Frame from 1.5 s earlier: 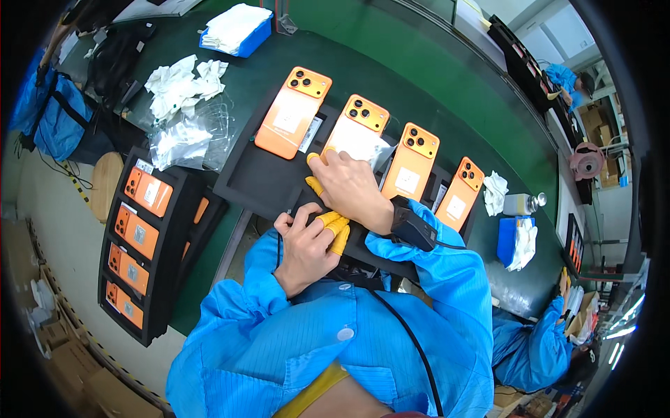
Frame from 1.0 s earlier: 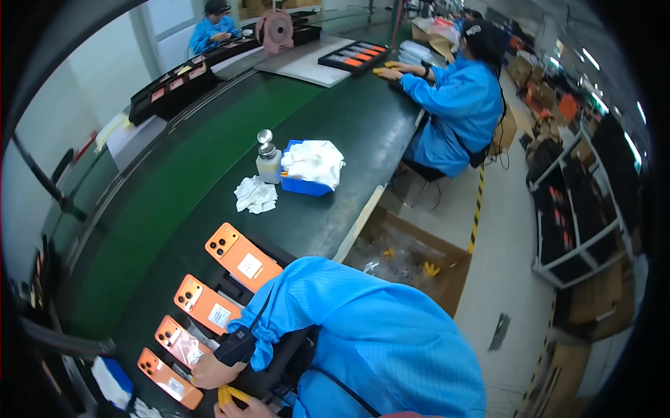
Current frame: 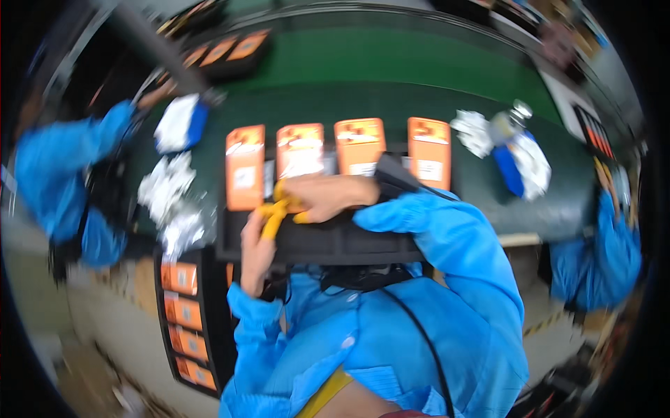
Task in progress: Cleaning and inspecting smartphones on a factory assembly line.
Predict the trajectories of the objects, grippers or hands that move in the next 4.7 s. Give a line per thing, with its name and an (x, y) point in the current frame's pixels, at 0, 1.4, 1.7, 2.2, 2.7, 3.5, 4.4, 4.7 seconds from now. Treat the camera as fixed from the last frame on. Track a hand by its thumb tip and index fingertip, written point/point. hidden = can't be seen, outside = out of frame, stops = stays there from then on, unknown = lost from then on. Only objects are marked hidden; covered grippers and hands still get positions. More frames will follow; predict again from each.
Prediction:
clear protective film: (303, 157) (311, 161) (309, 167) (313, 163) (337, 94) hidden hidden hidden
clear protective film: (245, 169) (245, 169) (245, 169) (245, 169) (245, 169) (250, 159) (612, 108) (564, 281)
left hand: (275, 220)/(277, 210) (286, 224)/(283, 213) (290, 230)/(281, 217) (299, 235)/(284, 220) (317, 231)/(306, 217) (269, 233)/(260, 217) (261, 226)/(245, 208) (352, 234)/(358, 212)
right hand: (293, 221)/(282, 202) (298, 210)/(296, 201) (298, 214)/(293, 207) (296, 200)/(296, 201) (357, 53)/(357, 65) (242, 199)/(246, 184) (605, 169)/(616, 162) (534, 296)/(543, 299)

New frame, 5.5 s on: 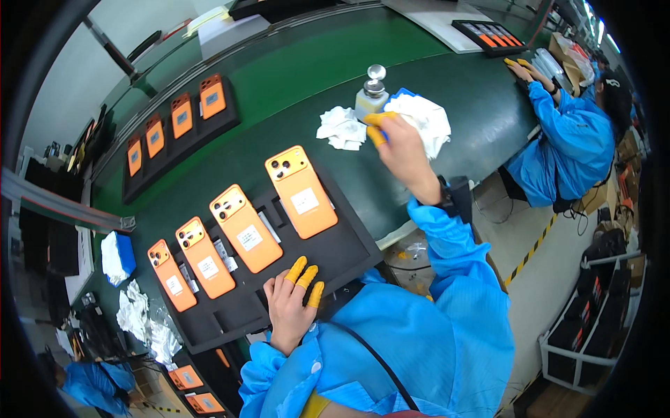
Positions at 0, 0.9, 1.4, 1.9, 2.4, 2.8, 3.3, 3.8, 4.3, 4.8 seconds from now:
white cleaning cloth: (341, 127) (341, 127) (341, 127) (341, 127) (339, 126) (342, 139) (315, 210) (299, 243) (297, 258) (292, 256)
left hand: (316, 287)/(310, 272) (306, 286)/(304, 270) (303, 287)/(301, 270) (317, 285)/(313, 269) (323, 288)/(320, 276) (329, 275)/(323, 255) (323, 264)/(312, 244) (292, 258)/(285, 247) stops
right hand: (376, 133)/(374, 122) (386, 247)/(389, 239) (400, 241)/(404, 230) (355, 150)/(354, 139) (349, 120)/(348, 113) (351, 126)/(340, 122) (321, 190)/(305, 191) (308, 220)/(293, 221) (303, 255)/(298, 246) (304, 262)/(298, 251)

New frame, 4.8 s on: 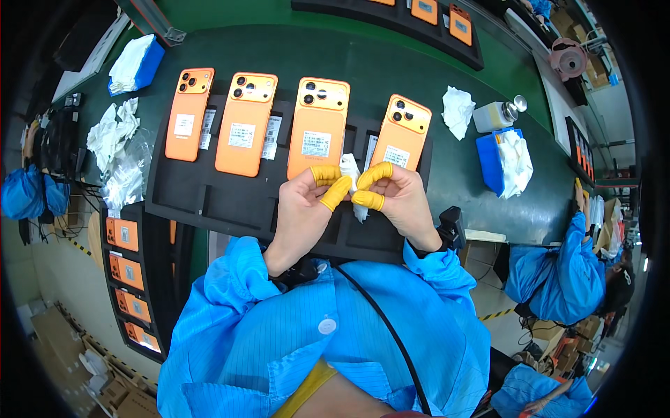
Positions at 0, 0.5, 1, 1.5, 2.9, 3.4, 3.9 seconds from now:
white cleaning cloth: (353, 184) (349, 178) (344, 172) (346, 173) (332, 178) (350, 167) (345, 185)
left hand: (346, 185)/(346, 175) (342, 186)/(349, 174) (335, 182)/(342, 172) (339, 185)/(346, 172) (301, 164)/(319, 157) (317, 173)/(322, 161) (294, 156)/(328, 146)
right hand: (356, 198)/(358, 182) (356, 187)/(359, 171) (353, 193)/(355, 176) (353, 192)/(357, 175) (356, 191)/(371, 170) (382, 165)/(375, 149) (383, 165)/(364, 158)

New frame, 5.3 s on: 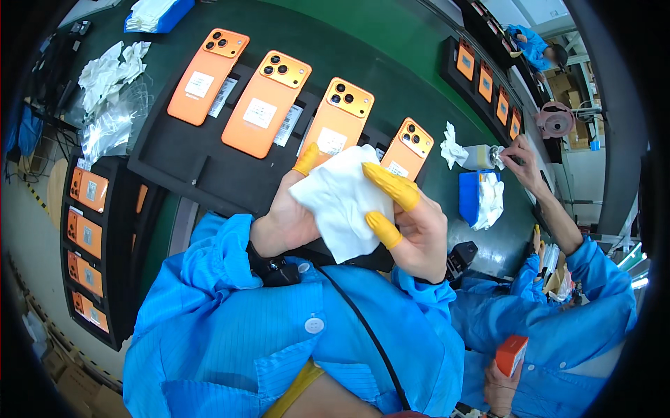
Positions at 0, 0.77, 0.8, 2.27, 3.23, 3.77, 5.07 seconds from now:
white cleaning cloth: (343, 202) (351, 183) (352, 184) (327, 200) (312, 134) (340, 172) (478, 146)
left hand: (313, 149)/(361, 150) (324, 157)/(357, 156) (325, 157)/(357, 157) (292, 146)/(350, 147) (300, 143)/(335, 148) (320, 139)/(353, 145) (340, 228)/(349, 213)
right hand: (370, 219)/(371, 175) (389, 178)/(392, 154) (390, 174)/(392, 153) (349, 203)/(359, 187) (348, 179)/(354, 160) (345, 161)/(352, 156) (480, 160)/(483, 151)

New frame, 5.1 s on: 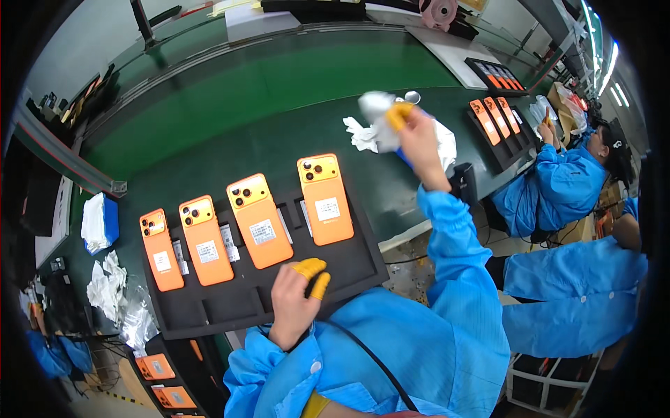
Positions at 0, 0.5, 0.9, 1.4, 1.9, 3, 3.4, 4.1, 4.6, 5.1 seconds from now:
white cleaning cloth: (379, 115) (405, 100) (400, 97) (322, 152) (301, 177) (300, 179) (310, 238) (313, 186) (317, 245) (293, 227)
left hand: (325, 278)/(320, 265) (353, 299)/(352, 267) (350, 304)/(349, 278) (333, 285)/(324, 266) (333, 286)/(322, 266) (322, 285)/(313, 259) (338, 280)/(329, 257) (335, 277)/(325, 256) (332, 281)/(322, 263) (326, 284)/(317, 267)
right hand: (391, 124)/(388, 114) (409, 105)/(410, 98) (406, 101)/(406, 95) (339, 158)/(339, 148) (326, 183)/(322, 177) (318, 183)/(315, 175) (331, 234)/(328, 225) (334, 190)/(325, 178) (340, 247)/(331, 239) (315, 230)/(308, 218)

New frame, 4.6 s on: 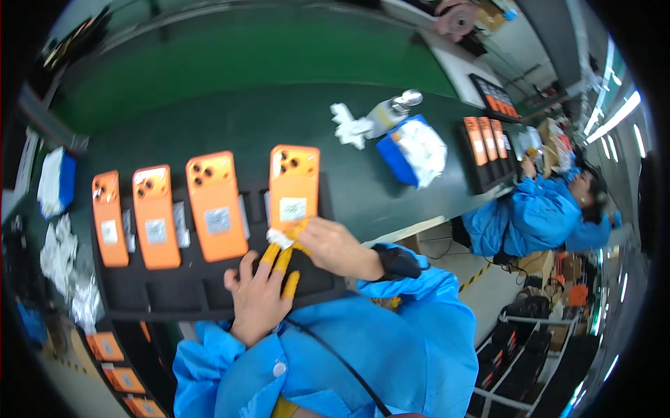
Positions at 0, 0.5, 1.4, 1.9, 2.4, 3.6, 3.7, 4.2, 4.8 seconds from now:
white cleaning cloth: (280, 238) (255, 215) (256, 217) (195, 190) (192, 174) (198, 169) (205, 184) (209, 189) (207, 164)
left hand: (291, 278)/(282, 258) (284, 281)/(276, 261) (249, 275)/(237, 254) (243, 276)/(235, 265) (249, 272)/(243, 258) (251, 277)/(246, 266) (250, 278)/(246, 269) (252, 276)/(247, 264) (262, 271)/(258, 265)
right hand: (304, 244)/(295, 234) (279, 221)/(273, 208) (274, 219)/(273, 208) (219, 190)/(213, 182) (214, 172)/(209, 166) (223, 176)/(216, 168) (230, 184)/(222, 175) (234, 184)/(226, 177) (226, 162)/(216, 154)

